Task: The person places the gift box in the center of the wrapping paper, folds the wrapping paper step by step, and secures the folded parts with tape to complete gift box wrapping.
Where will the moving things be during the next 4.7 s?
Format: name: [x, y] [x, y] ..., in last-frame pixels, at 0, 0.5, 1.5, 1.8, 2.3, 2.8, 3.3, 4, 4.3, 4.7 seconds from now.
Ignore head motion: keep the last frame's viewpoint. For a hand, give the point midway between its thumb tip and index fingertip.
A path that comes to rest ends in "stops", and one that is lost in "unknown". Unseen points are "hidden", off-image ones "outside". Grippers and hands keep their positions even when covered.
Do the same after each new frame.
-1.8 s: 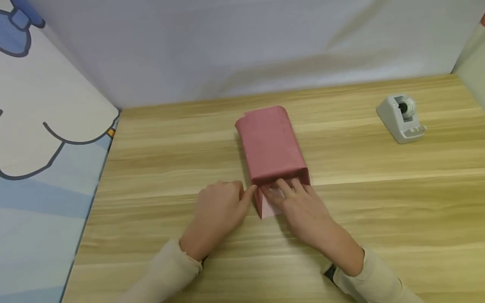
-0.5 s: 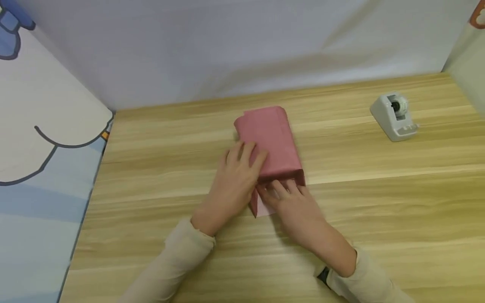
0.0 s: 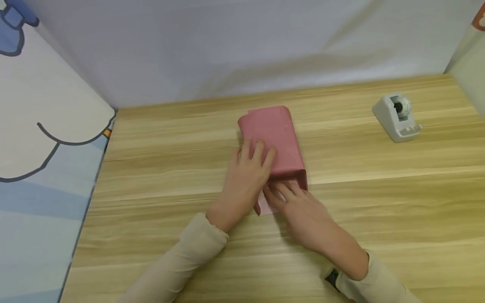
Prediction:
left hand: [261, 168] [262, 161] [263, 159] [263, 159] [263, 161] [277, 162] [279, 158] [284, 157] [283, 157] [281, 153]
right hand: [272, 199] [307, 196] [300, 198] [306, 196] [305, 184] [297, 186] [298, 181] [297, 188] [293, 188] [287, 185]

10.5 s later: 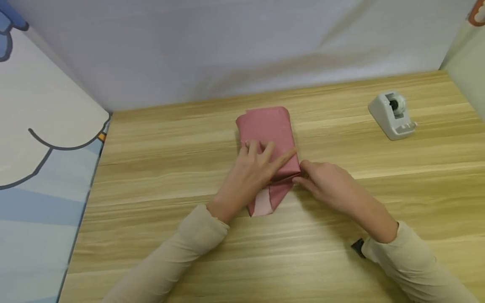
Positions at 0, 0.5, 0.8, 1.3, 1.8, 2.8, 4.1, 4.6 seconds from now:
left hand: [274, 153] [281, 162] [279, 165] [275, 160] [269, 158] [269, 165] [266, 152] [269, 156]
right hand: [292, 178] [290, 178] [290, 176] [285, 178] [280, 170] [277, 168] [276, 195] [276, 193]

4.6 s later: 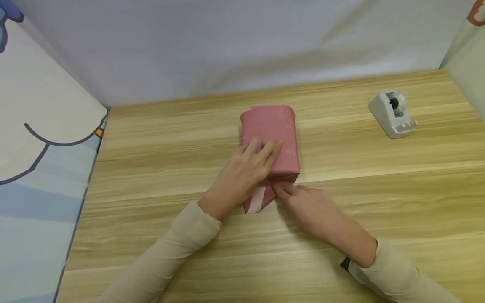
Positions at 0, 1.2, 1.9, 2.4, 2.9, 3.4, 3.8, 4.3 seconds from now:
left hand: [269, 154] [272, 161] [273, 164] [270, 163] [272, 164] [270, 162] stops
right hand: [276, 191] [283, 191] [291, 189] [297, 186] [288, 179] [289, 178] [294, 176] [293, 181]

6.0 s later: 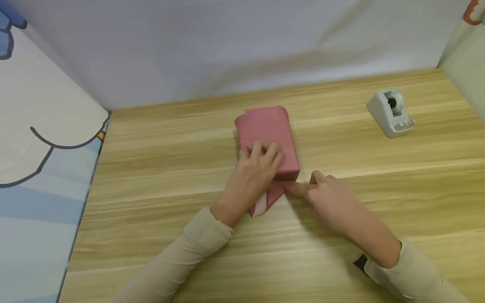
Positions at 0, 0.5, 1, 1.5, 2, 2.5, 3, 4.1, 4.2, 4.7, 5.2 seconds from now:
left hand: [269, 160] [267, 154] [267, 153] [269, 154] [268, 156] [266, 157] [232, 166] [247, 208] [247, 210] [233, 181] [257, 167]
right hand: [290, 190] [278, 212] [281, 205] [284, 201] [285, 199] [279, 164] stops

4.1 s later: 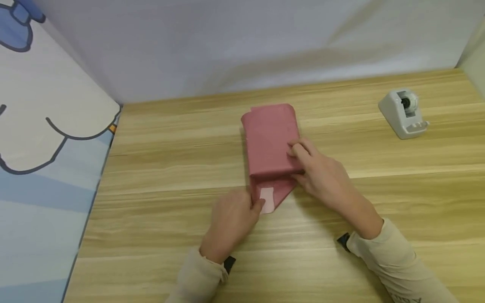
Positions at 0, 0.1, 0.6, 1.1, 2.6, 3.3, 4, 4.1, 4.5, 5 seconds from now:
left hand: [251, 205] [251, 206] [238, 178] [262, 165] [269, 167] [262, 186] unknown

